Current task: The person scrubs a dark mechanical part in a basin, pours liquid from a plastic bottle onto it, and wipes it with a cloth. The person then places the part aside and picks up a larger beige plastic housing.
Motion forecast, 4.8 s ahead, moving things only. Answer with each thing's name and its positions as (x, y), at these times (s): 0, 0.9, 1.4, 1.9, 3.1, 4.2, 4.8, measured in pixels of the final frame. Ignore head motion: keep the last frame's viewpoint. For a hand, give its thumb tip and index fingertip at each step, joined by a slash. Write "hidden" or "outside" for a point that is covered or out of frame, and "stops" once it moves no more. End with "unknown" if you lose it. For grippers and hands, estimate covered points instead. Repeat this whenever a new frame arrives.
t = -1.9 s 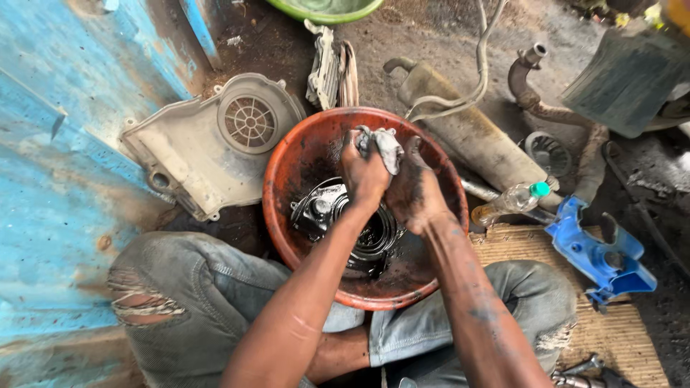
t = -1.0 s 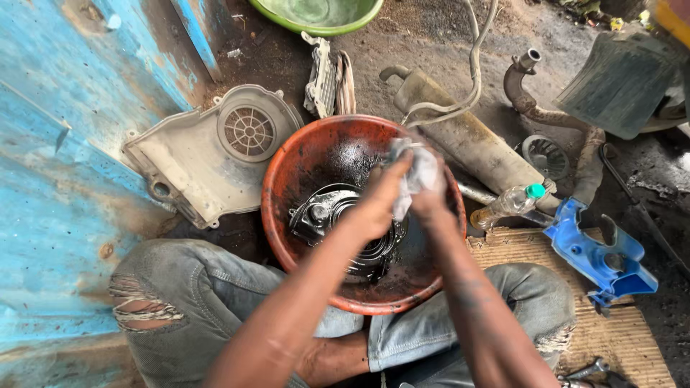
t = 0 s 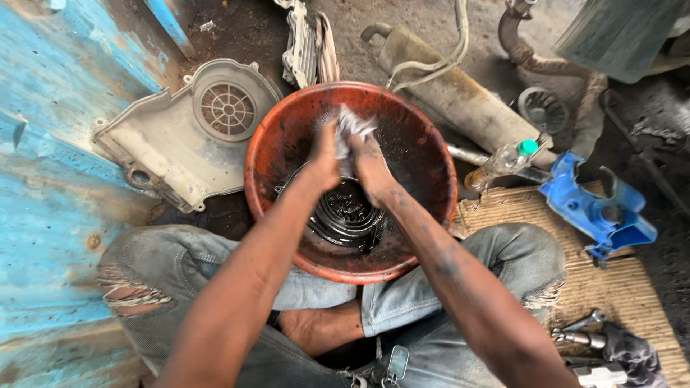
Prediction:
black ring-shaped engine cover: (336, 203) (336, 203) (336, 203) (336, 203) (354, 164) (338, 160) (326, 156)
stained white cloth: (350, 131) (343, 168) (353, 150) (383, 144) (380, 135) (352, 125) (334, 124)
left hand: (340, 116)/(362, 123) (314, 116)/(379, 120) (356, 202)/(374, 178) (335, 131)/(323, 110) (355, 173)/(332, 127) (332, 171)/(312, 108) (332, 161)/(304, 119)
right hand: (354, 135)/(346, 131) (348, 171)/(333, 160) (348, 156)/(339, 146) (370, 119)/(369, 108) (353, 125)/(347, 123) (344, 131)/(343, 111) (340, 138)/(338, 114)

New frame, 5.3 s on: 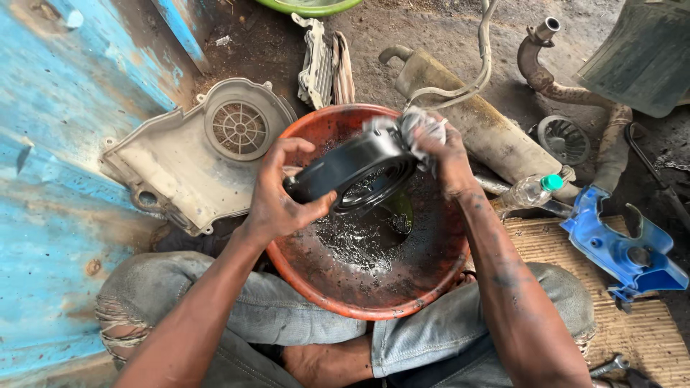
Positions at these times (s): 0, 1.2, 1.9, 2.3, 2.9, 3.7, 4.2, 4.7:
black ring-shaped engine cover: (354, 172) (368, 179) (375, 182) (378, 178) (388, 192) (380, 186) (383, 173) (382, 167)
stained white cloth: (418, 131) (375, 171) (385, 170) (428, 142) (403, 155) (415, 146) (424, 135) (435, 140)
left hand: (333, 196)/(311, 146) (386, 192)/(372, 173) (385, 203)/(370, 187) (377, 200)/(370, 181) (380, 207)/(370, 188) (364, 199)/(359, 180) (373, 195)/(357, 182) (358, 197)/(344, 182)
right hand: (424, 129)/(425, 112) (381, 191)/(367, 165) (408, 184)/(384, 167) (433, 146)/(426, 134) (396, 161)/(394, 156) (419, 144)/(412, 139) (416, 152)/(408, 155) (435, 146)/(415, 122)

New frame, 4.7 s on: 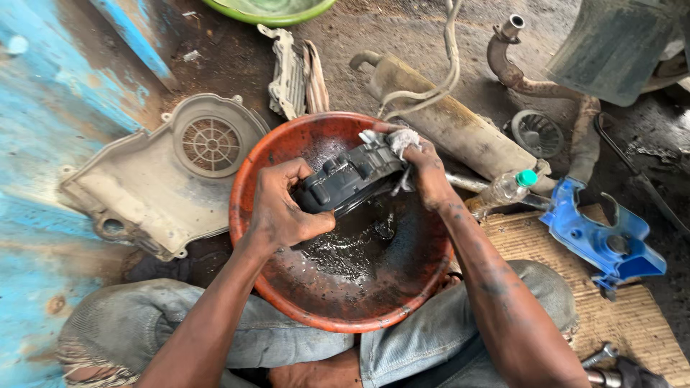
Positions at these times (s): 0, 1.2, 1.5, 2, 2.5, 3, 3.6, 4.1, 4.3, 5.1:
black ring-shaped engine cover: (350, 179) (340, 166) (365, 179) (350, 182) (342, 157) (343, 168) (351, 163) (309, 175) (301, 174) (295, 184)
stained white cloth: (401, 147) (445, 145) (394, 153) (435, 135) (370, 188) (433, 156) (434, 162) (363, 241) (353, 213) (344, 231)
left hand: (326, 212)/(310, 199) (314, 123)/(370, 118) (349, 150)/(384, 141) (326, 156)/(384, 141) (324, 115)/(359, 135) (355, 104)/(368, 130) (326, 112)/(370, 132) (327, 116)/(354, 143) (352, 123)/(367, 158) (331, 136)/(348, 158)
right hand: (401, 153)/(379, 131) (483, 119)/(455, 101) (383, 159)/(385, 130) (427, 127)/(430, 114) (385, 196)/(376, 153) (451, 144)/(434, 135) (422, 140)/(421, 125) (381, 231)/(347, 205) (379, 196)/(371, 168) (367, 217)/(366, 186)

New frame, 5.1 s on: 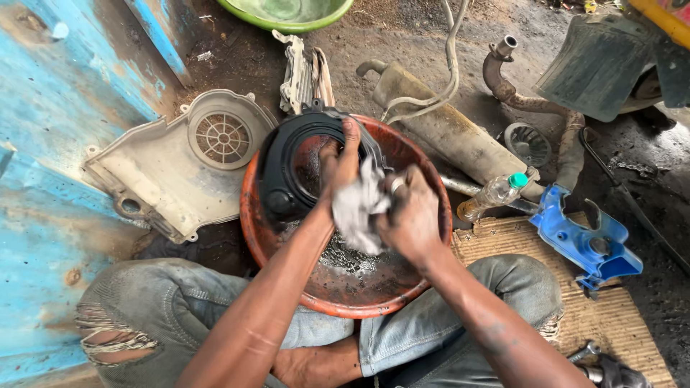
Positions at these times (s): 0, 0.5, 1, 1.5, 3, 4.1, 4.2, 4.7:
black ring-shaped engine cover: (319, 167) (320, 171) (313, 154) (313, 168) (351, 151) (345, 147) (339, 147) (351, 149)
stained white cloth: (361, 210) (378, 217) (380, 213) (374, 224) (443, 131) (357, 174) (355, 186) (369, 176)
left hand: (356, 126)/(367, 147) (355, 124)/(355, 157) (352, 106)/(354, 142) (319, 110)/(343, 131) (359, 113)/(375, 129) (305, 115)/(320, 115) (299, 117)/(321, 114) (306, 120)/(332, 116)
right hand: (382, 199)/(384, 171) (386, 211)/(375, 180) (394, 212)/(386, 177) (396, 211)/(390, 180) (441, 147)/(436, 139) (385, 166)/(399, 142) (380, 196)/(379, 158) (384, 175)/(407, 138)

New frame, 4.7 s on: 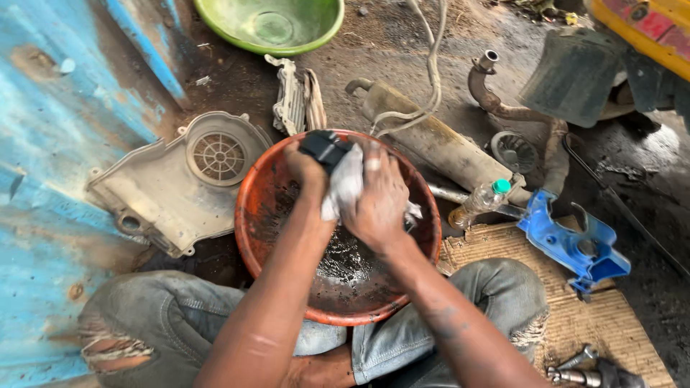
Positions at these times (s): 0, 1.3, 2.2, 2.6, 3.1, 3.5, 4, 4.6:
black ring-shaped engine cover: (334, 162) (333, 155) (315, 184) (313, 186) (332, 193) (320, 172) (329, 186) (376, 184)
stained white cloth: (347, 185) (446, 124) (371, 183) (369, 200) (398, 163) (388, 156) (426, 163) (442, 138)
left hand: (291, 137)/(314, 132) (354, 132)/(350, 149) (343, 140)/(351, 168) (315, 131)/(339, 134) (356, 148)/(374, 157) (348, 131)/(361, 142) (301, 139)/(340, 147) (340, 146)/(325, 166)
right hand: (361, 184)/(380, 148) (428, 128)/(415, 123) (398, 179)/(384, 150) (377, 230)/(360, 208) (425, 143)/(430, 136) (410, 153)/(423, 136) (414, 166)/(401, 170) (418, 144)/(427, 146)

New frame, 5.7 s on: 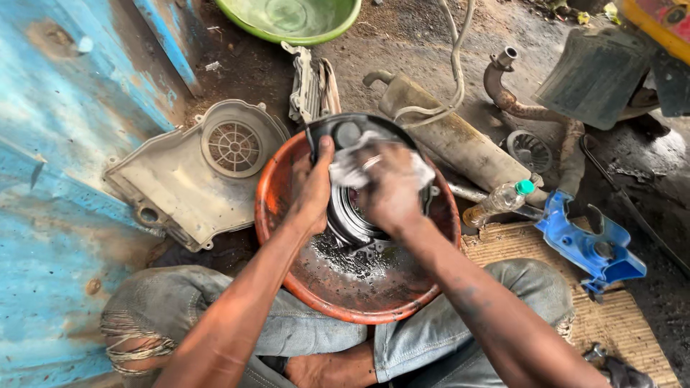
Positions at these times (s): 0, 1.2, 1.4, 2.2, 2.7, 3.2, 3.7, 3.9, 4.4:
black ring-shaped engine cover: (364, 179) (327, 158) (325, 147) (312, 146) (293, 139) (299, 145) (319, 152) (301, 143) (322, 160)
stained white cloth: (375, 164) (353, 199) (337, 220) (351, 221) (360, 173) (358, 199) (381, 166) (366, 173) (371, 117)
left hand: (324, 134)/(341, 152) (294, 127)/(309, 146) (292, 126)/(308, 143) (282, 121)/(306, 137) (261, 122)/(286, 136) (258, 124)/(283, 132) (273, 127)/(294, 131) (252, 120)/(290, 132) (276, 127)/(309, 142)
right hand: (377, 177)/(364, 149) (368, 225)/(358, 200) (365, 251)/(348, 233) (391, 230)/(364, 200) (361, 211)/(365, 185) (364, 187)/(376, 178) (372, 144)/(379, 137) (374, 149)/(392, 131) (369, 130)/(376, 118)

